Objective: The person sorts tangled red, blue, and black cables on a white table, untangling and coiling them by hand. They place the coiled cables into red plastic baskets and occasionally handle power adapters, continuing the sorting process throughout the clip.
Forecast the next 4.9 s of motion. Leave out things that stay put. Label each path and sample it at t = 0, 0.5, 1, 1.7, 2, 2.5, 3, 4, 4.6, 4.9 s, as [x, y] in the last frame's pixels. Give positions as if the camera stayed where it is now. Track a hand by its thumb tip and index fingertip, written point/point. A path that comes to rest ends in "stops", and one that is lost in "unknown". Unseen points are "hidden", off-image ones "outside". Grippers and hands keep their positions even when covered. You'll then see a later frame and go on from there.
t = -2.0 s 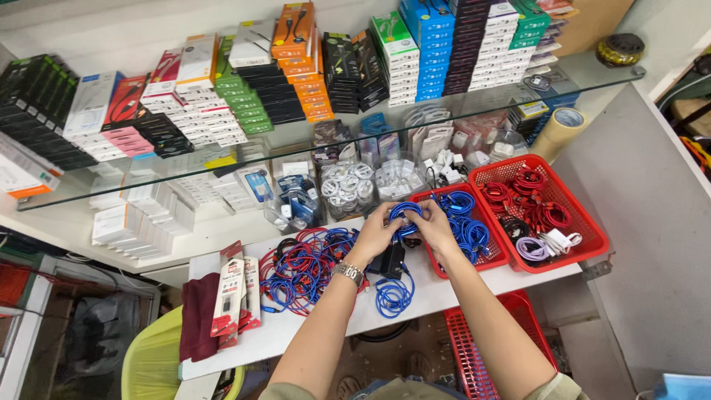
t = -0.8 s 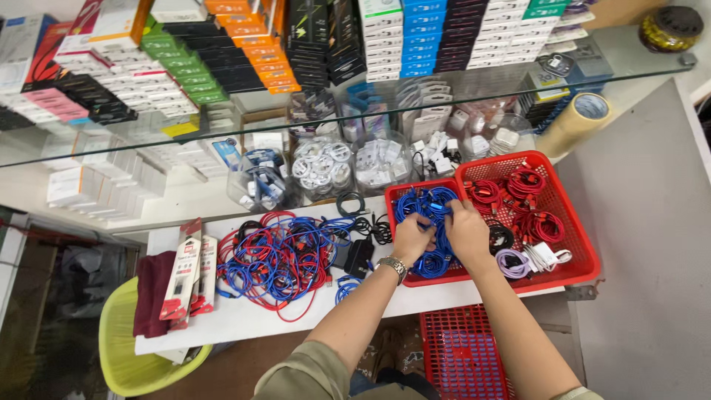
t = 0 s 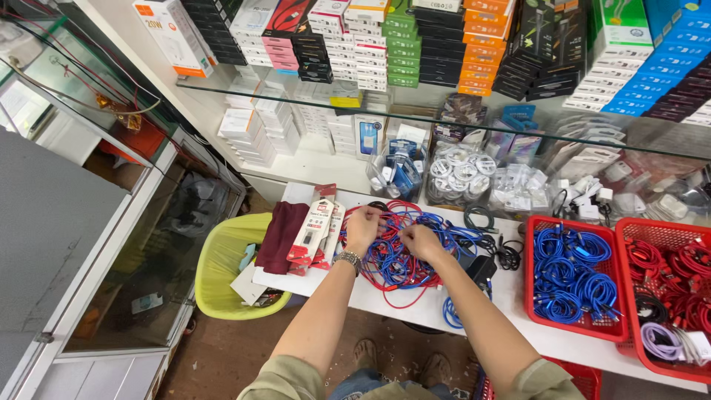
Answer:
red cable: [391, 228] [416, 193] [541, 137] [519, 175] [466, 151] [494, 212] [485, 206] [514, 201] [498, 209] [474, 174]
left hand: [376, 212]/[380, 213] [402, 214]/[401, 222] [384, 205]/[383, 216] [511, 156]/[513, 170] [373, 113]/[388, 123] [479, 194]/[478, 210] [476, 206]/[468, 212] [490, 209]/[489, 231] [502, 202]/[495, 233] [494, 168]/[494, 179]
right hand: [399, 237]/[402, 238] [443, 182]/[443, 173] [592, 139]/[582, 124] [512, 185]/[510, 187] [551, 213]/[540, 216] [497, 225]/[506, 186] [500, 211]/[491, 211] [553, 196]/[538, 197] [535, 205]/[524, 208] [488, 226]/[471, 232]

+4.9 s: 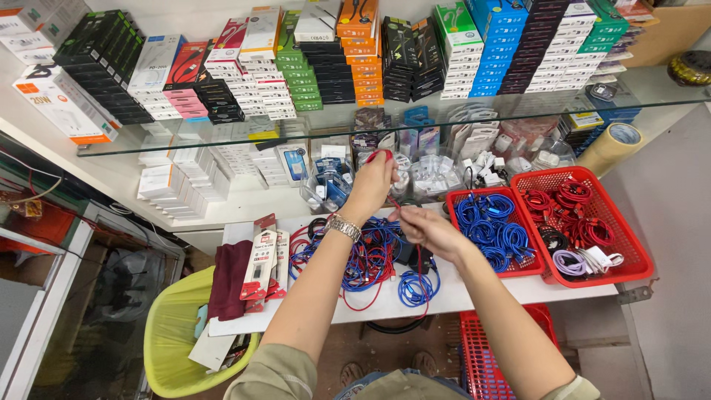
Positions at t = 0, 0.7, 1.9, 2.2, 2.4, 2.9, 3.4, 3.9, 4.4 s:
red cable: [383, 169] [375, 171] [389, 183] [396, 199] [398, 208] [403, 197] [404, 190] [455, 198] [542, 195]
left hand: [396, 159]/[400, 168] [395, 175]/[385, 177] [387, 162]/[396, 172] [397, 187]/[394, 199] [403, 189]/[403, 206] [398, 194]/[398, 184] [402, 192]/[403, 182] [460, 189]/[457, 190] [535, 189]/[533, 177]
right hand: [408, 209]/[397, 218] [392, 214]/[388, 227] [393, 215]/[385, 216] [400, 206]/[400, 202] [404, 205]/[405, 185] [416, 201]/[421, 187] [410, 196]/[414, 189] [473, 195]/[466, 182] [554, 191]/[559, 183]

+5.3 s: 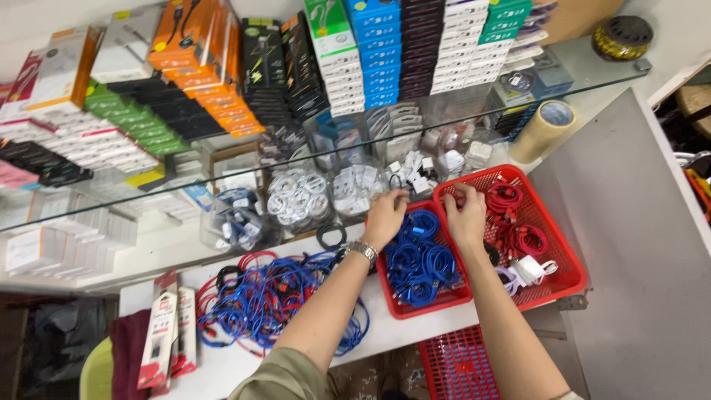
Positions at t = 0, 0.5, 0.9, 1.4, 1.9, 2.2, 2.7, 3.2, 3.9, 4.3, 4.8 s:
black power adapter with cord: [349, 287] [349, 287] [348, 294] [354, 274] [495, 260] [544, 263] [546, 271] stops
left hand: [404, 198]/[406, 194] [316, 241]/[319, 236] [313, 281]/[318, 277] [348, 257]/[352, 237] [499, 283]/[485, 239] [548, 281]/[545, 253] [536, 285]/[541, 257] [528, 294]/[529, 274] [407, 219]/[408, 215] [323, 269]/[326, 266] [319, 285]/[329, 275]
right hand: [448, 198]/[458, 189] [348, 267]/[362, 264] [343, 284]/[368, 271] [363, 268]/[374, 235] [522, 243]/[531, 222] [574, 264]/[581, 252] [581, 267]/[578, 250] [557, 283]/[555, 251] [417, 225]/[417, 215] [347, 273]/[352, 270] [331, 288]/[353, 267]

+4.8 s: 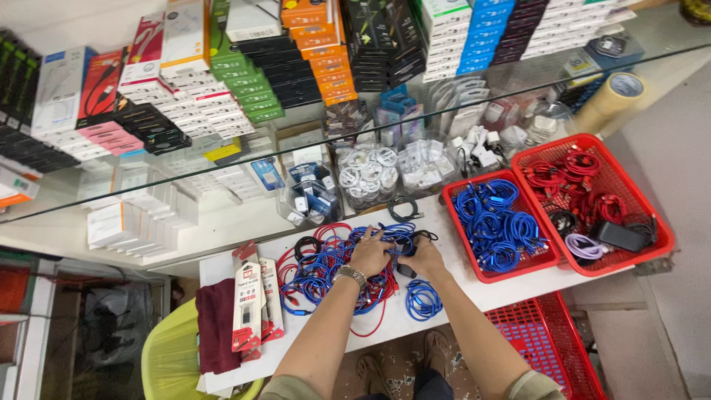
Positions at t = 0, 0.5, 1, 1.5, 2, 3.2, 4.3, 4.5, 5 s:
dark gray power adapter with cord: [408, 267] [497, 229] [620, 241] [641, 235] [640, 238] [634, 258] stops
blue USB cable: [423, 300] [423, 300] [423, 300] [423, 300] [423, 300] [423, 300] [453, 189] [417, 234] [359, 201]
left hand: [387, 256]/[395, 248] [497, 215]/[502, 209] [617, 244]/[609, 222] [612, 250]/[613, 227] [625, 247]/[628, 234] [414, 230]/[415, 230] [358, 210]/[363, 210] [346, 200]/[352, 206] [250, 189]/[273, 192]
right hand: [398, 260]/[416, 241] [503, 216]/[499, 202] [671, 211]/[667, 201] [688, 201]/[674, 198] [673, 221]/[660, 212] [431, 253]/[427, 242] [480, 165]/[473, 168] [458, 218]/[447, 216] [416, 212]/[411, 218]

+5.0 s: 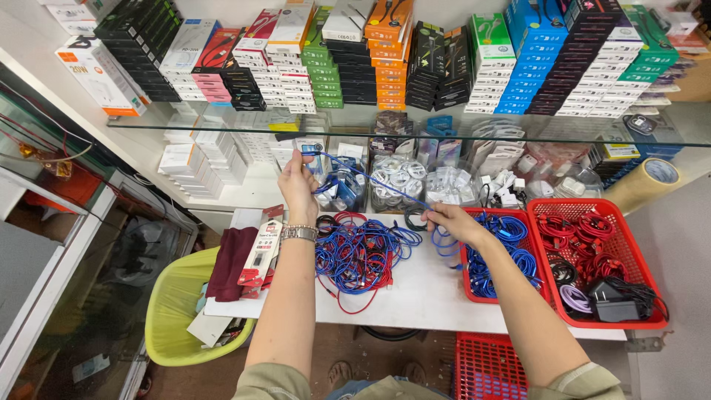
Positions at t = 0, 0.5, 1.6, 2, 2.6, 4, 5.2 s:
blue USB cable: [383, 187] [378, 205] [419, 226] [417, 171] [351, 164] [360, 163] [351, 176]
left hand: [305, 148]/[320, 156] [389, 174]/[395, 183] [398, 183]/[396, 199] [389, 177]/[393, 192] [363, 169]/[361, 172] [378, 174]/[370, 170] [358, 207]/[352, 191]
right hand: [428, 214]/[422, 220] [394, 229]/[393, 224] [429, 208]/[431, 178] [455, 161]/[448, 166] [403, 207]/[397, 216] [410, 224]/[400, 230] [428, 228]/[426, 233]

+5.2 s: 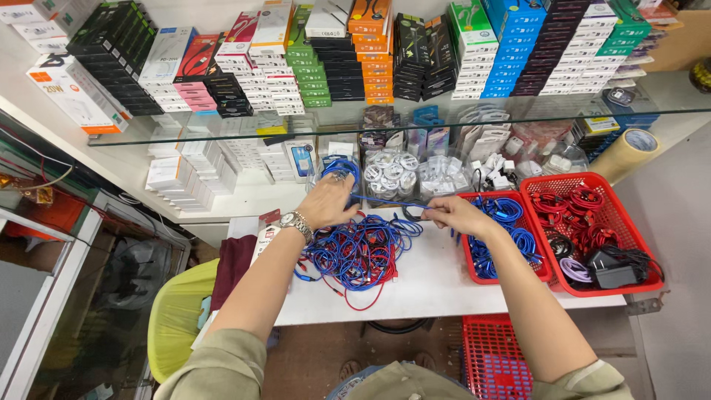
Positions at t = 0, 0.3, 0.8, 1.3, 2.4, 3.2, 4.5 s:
blue USB cable: [342, 172] [343, 168] [380, 195] [382, 184] [413, 206] [443, 217] hidden
left hand: [353, 203]/[345, 187] [348, 172]/[340, 175] [371, 199]/[365, 203] [384, 169]/[392, 170] [414, 198]/[417, 209] [445, 214]/[446, 206] [426, 212]/[424, 207]
right hand: [424, 216]/[422, 221] [415, 219]/[406, 225] [393, 223]/[398, 198] [387, 223]/[377, 227] [422, 211]/[428, 202] [449, 220]/[455, 222] [442, 202]/[441, 196]

